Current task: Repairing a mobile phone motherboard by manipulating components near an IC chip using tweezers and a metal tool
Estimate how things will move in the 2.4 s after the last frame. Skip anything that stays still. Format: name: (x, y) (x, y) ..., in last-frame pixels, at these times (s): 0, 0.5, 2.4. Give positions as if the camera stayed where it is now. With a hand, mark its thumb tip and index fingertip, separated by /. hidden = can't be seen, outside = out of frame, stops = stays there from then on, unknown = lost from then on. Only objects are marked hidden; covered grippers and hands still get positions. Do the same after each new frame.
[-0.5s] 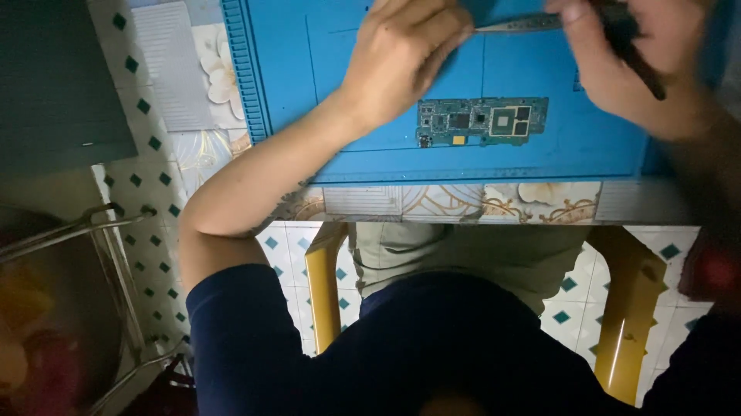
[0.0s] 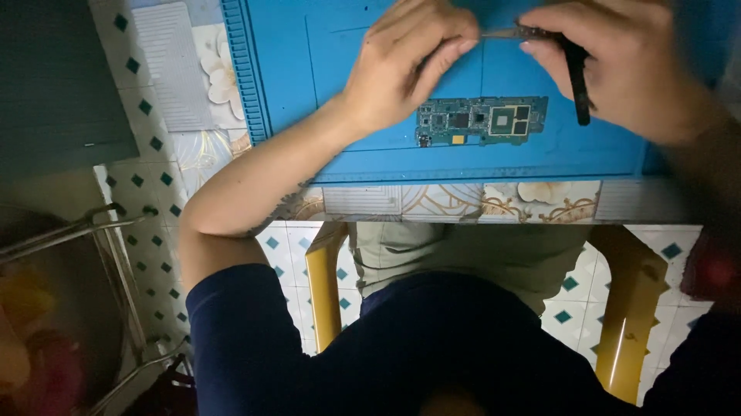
black tweezers: (575, 69) hidden (444, 76)
left hand: (468, 45)/(471, 43) (461, 66)/(481, 69) (475, 53)/(489, 44)

